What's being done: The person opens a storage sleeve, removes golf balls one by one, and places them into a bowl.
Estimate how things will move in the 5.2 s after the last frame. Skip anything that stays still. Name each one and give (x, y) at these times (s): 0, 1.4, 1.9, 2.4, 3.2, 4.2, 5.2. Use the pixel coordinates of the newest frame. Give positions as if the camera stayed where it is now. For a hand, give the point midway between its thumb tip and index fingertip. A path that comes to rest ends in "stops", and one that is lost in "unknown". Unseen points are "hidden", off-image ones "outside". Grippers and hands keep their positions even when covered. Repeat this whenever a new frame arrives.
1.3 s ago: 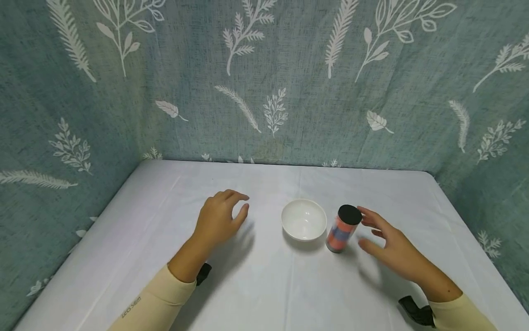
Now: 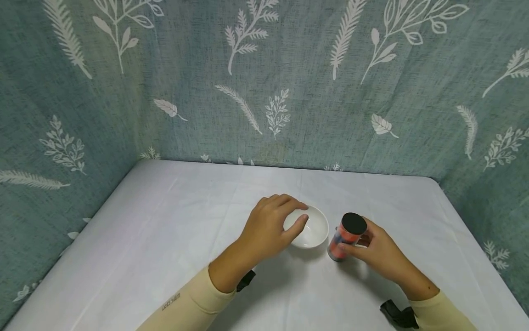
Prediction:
clear plastic ball tube: (345, 239) (342, 268) (342, 264) (342, 255) stops
black round cap: (354, 223) (324, 244) (317, 250) (315, 246) stops
orange golf ball: (349, 233) (334, 257) (331, 257) (330, 250) stops
blue golf ball: (341, 242) (344, 266) (345, 266) (346, 257) stops
orange golf ball: (338, 252) (352, 286) (356, 273) (360, 262) stops
left hand: (300, 213) (321, 245) (320, 249) (317, 244) (314, 244) stops
right hand: (333, 233) (320, 263) (317, 261) (318, 251) stops

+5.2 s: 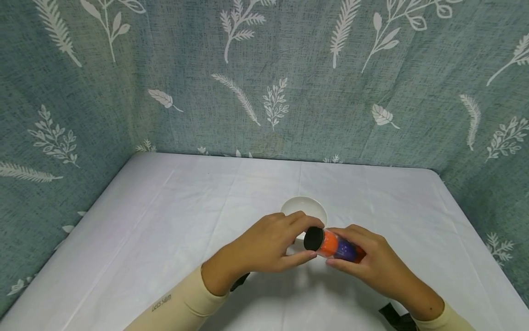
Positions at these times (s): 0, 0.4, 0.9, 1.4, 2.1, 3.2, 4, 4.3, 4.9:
clear plastic ball tube: (341, 248) (341, 250) (342, 250) (344, 250) (343, 248) (352, 235) stops
black round cap: (314, 239) (313, 241) (314, 241) (314, 241) (312, 240) (308, 253) (307, 274) (305, 275) (301, 278)
orange golf ball: (329, 244) (328, 246) (329, 246) (329, 246) (329, 245) (339, 231) stops
blue golf ball: (346, 250) (346, 252) (348, 252) (348, 252) (349, 251) (358, 239) stops
orange golf ball: (360, 254) (360, 256) (362, 255) (362, 255) (363, 254) (372, 242) stops
left hand: (312, 240) (311, 243) (312, 244) (312, 243) (307, 241) (303, 255) (299, 275) (297, 275) (292, 277)
right hand: (318, 247) (318, 248) (319, 247) (319, 248) (319, 247) (330, 233) stops

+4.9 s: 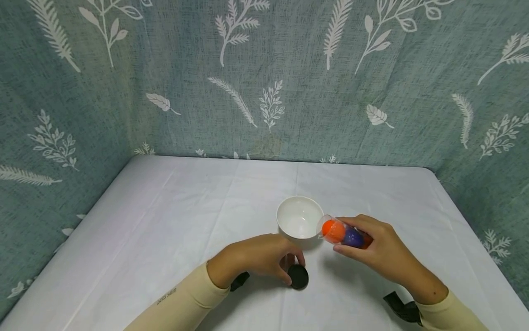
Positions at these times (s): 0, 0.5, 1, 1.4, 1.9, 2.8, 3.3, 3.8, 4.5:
orange golf ball: (333, 231) (332, 231) (332, 232) (333, 232) (330, 234) (321, 235) stops
blue golf ball: (352, 238) (352, 238) (352, 238) (352, 239) (350, 241) (341, 240) stops
left hand: (289, 275) (287, 277) (288, 273) (294, 261) (302, 228) (304, 225) (306, 229) (308, 232) (308, 234)

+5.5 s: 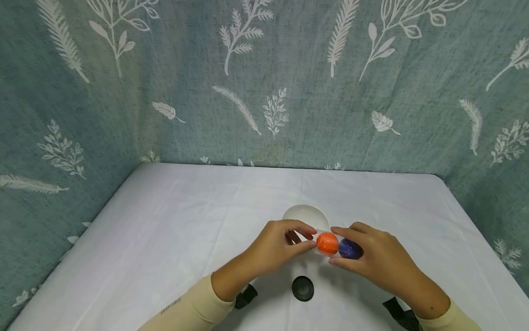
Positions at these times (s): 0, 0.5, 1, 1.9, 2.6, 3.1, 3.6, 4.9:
right hand: (322, 247) (326, 247) (327, 248) (330, 244) stops

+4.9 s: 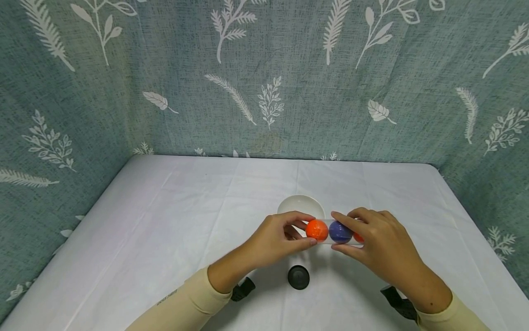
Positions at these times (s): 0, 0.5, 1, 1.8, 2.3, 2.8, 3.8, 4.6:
orange golf ball: (317, 231) (315, 229) (310, 224) (301, 218) (299, 222) (301, 221) (302, 227) (301, 232)
left hand: (309, 231) (307, 229) (303, 224) (294, 219) (292, 222) (294, 221) (295, 226) (300, 224)

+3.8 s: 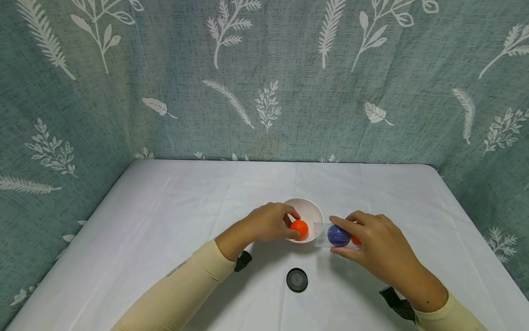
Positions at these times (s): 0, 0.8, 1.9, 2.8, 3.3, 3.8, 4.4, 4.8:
blue golf ball: (339, 235) (338, 234) (335, 238) (332, 240) (324, 239) (322, 237) stops
orange golf ball: (358, 238) (358, 237) (357, 241) (353, 243) (347, 240) (345, 238) stops
left hand: (293, 228) (297, 226) (308, 237) (309, 241) (307, 239) stops

